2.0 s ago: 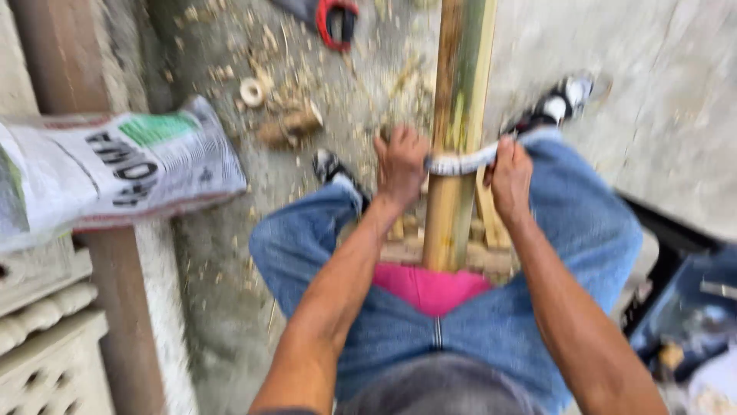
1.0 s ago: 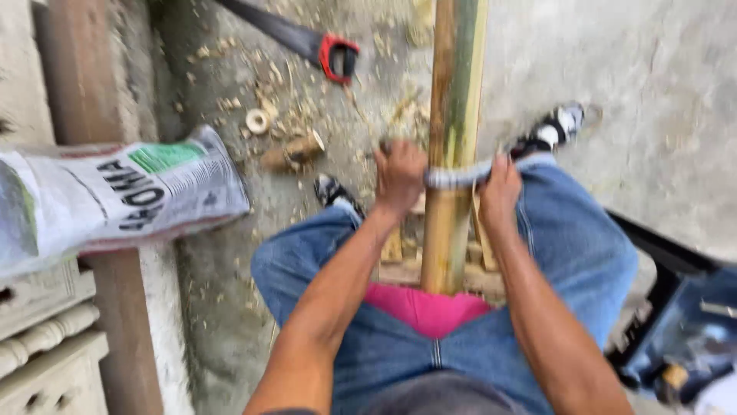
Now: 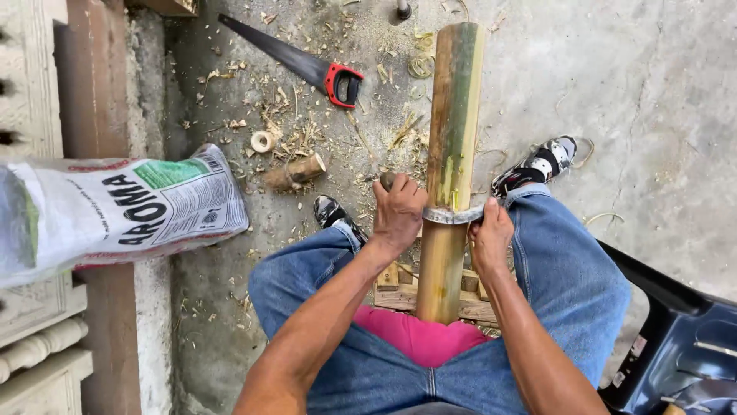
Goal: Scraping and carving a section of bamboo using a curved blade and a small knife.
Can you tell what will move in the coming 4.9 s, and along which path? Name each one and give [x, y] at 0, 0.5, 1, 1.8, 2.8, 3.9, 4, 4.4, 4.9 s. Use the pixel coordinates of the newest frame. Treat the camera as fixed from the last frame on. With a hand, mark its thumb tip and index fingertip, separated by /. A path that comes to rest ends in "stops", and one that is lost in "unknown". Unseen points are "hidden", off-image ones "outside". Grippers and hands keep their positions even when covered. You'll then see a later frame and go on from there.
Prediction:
narrow curved sickle with dark handle: [443, 217] [429, 241] [442, 244] [691, 354] [695, 371] stops
wide curved sickle with tan-banded handle: [702, 392] [702, 392] [702, 392] [702, 392] [691, 404] [361, 194] [372, 201] [287, 183] [411, 227]
long bamboo section: [450, 171] [450, 171] [450, 171] [450, 171] [450, 171] [450, 171] [450, 171] [431, 179] [436, 179]
left hand: [426, 195]/[418, 201] [411, 223]/[409, 223] [424, 235]/[424, 224] [556, 308]/[568, 284] [389, 281]/[385, 278] [368, 237]/[371, 246] [368, 235]/[374, 248] [329, 236]/[329, 239] [379, 213]/[382, 214]
right hand: [490, 196]/[477, 207] [482, 209]/[474, 226] [499, 224]/[487, 239] [637, 332]/[628, 327] [643, 402]/outside [447, 261]/[453, 250] [477, 236]/[484, 231] [425, 237]/[453, 225] [477, 188]/[469, 201]

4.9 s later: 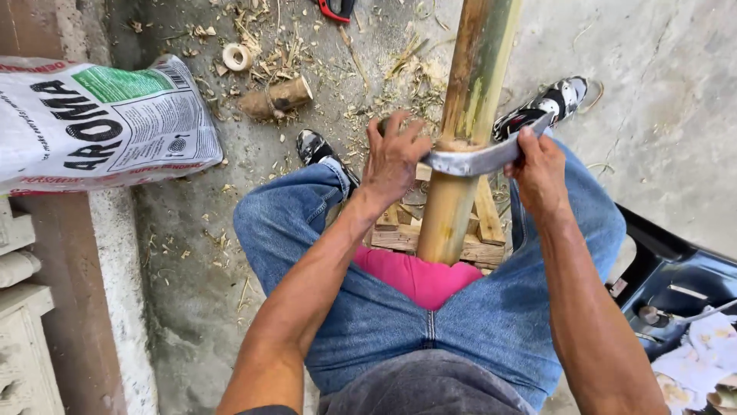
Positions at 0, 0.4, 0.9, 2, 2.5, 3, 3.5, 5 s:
wide curved sickle with tan-banded handle: [463, 164] [457, 148] [453, 101] hidden [453, 135] [461, 63] hidden outside
left hand: [420, 145]/[425, 146] [426, 132]/[419, 137] [424, 81]/[414, 88] outside [428, 96]/[411, 107] [435, 27]/[419, 40] outside outside
right hand: [532, 125]/[516, 140] [530, 112]/[510, 135] [537, 82]/[518, 105] outside [520, 127]/[504, 150] [542, 51]/[520, 74] outside outside

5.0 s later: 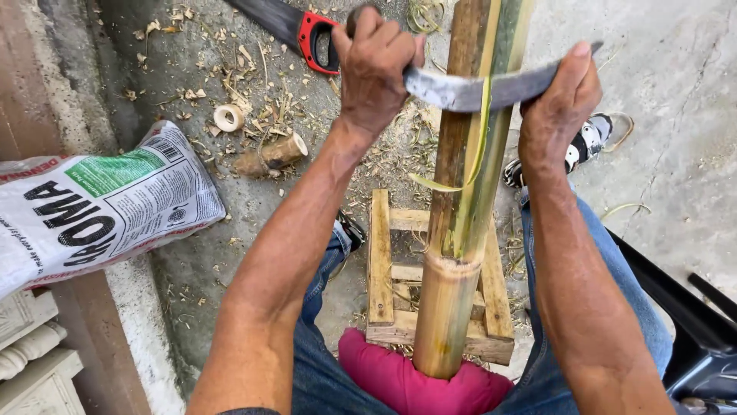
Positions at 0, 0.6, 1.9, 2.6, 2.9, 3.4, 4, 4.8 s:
wide curved sickle with tan-banded handle: [457, 93] [451, 207] [485, 3] [455, 194] [463, 141] [454, 194] [445, 251] outside
left hand: [427, 36]/[406, 54] [417, 165]/[404, 178] unknown
right hand: [589, 45]/[560, 81] [549, 175]/[528, 198] outside/[572, 28] [556, 165]/[532, 185] [567, 115]/[540, 140] outside/[560, 4] [530, 227]/[509, 245] outside/[556, 7]

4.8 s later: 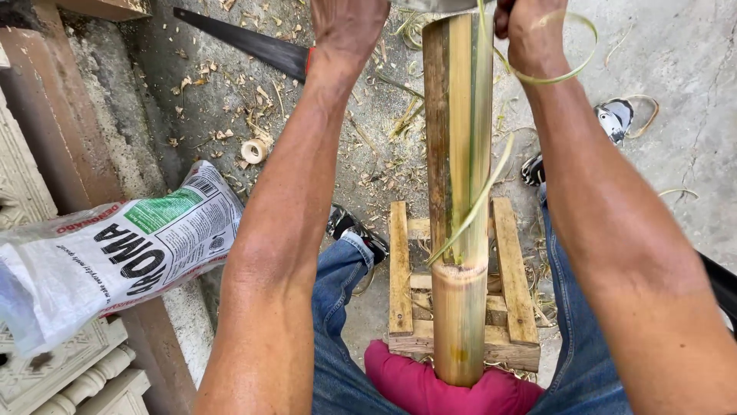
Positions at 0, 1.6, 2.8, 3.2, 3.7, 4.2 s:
wide curved sickle with tan-banded handle: [435, 5] [438, 92] [452, 1] [444, 284] [449, 129] [443, 138]
left hand: [394, 6]/[392, 20] [403, 57]/[397, 72] unknown
right hand: outside/[514, 10] [533, 64]/[518, 82] outside/[524, 16] [525, 246]/[502, 259] [546, 93]/[516, 116] [544, 82]/[523, 111]

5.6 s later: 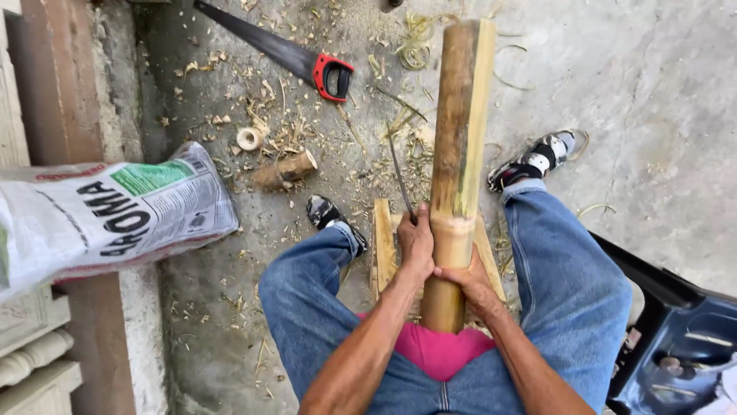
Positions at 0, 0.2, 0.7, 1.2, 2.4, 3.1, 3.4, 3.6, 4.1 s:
wide curved sickle with tan-banded handle: [400, 179] [418, 175] [443, 262] [446, 221] [439, 205] [441, 93] [445, 15] [443, 78] [433, 168]
left hand: [424, 206]/[429, 217] [416, 209]/[413, 218] [418, 240]/[407, 245] [418, 192]/[413, 196] [408, 175]/[402, 185] [411, 67]/[403, 81] [410, 17]/[408, 26] [413, 60]/[407, 71] [404, 141]/[395, 154]
right hand: [438, 271]/[452, 239] [448, 262]/[459, 237] [509, 228]/[498, 249] [515, 171]/[497, 182] [500, 153]/[495, 178] [517, 41]/[503, 70] outside [514, 19]/[502, 54] [507, 136]/[494, 159]

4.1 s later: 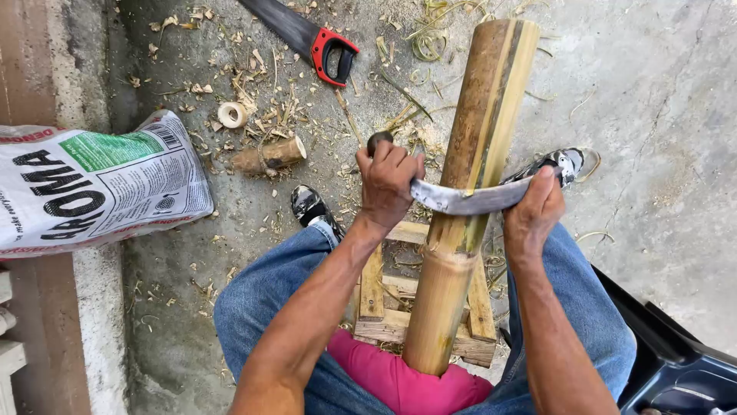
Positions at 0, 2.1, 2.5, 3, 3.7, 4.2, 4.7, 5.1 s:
wide curved sickle with tan-banded handle: [454, 201] [520, 19] [453, 249] [469, 160] [489, 93] [461, 243] [484, 104] [503, 37]
right hand: [549, 178]/[525, 198] outside/[593, 15] [535, 222]/[514, 238] [566, 136]/[539, 157] [595, 48]/[562, 84] [540, 224]/[515, 239] [584, 75]/[557, 101] outside/[576, 36]

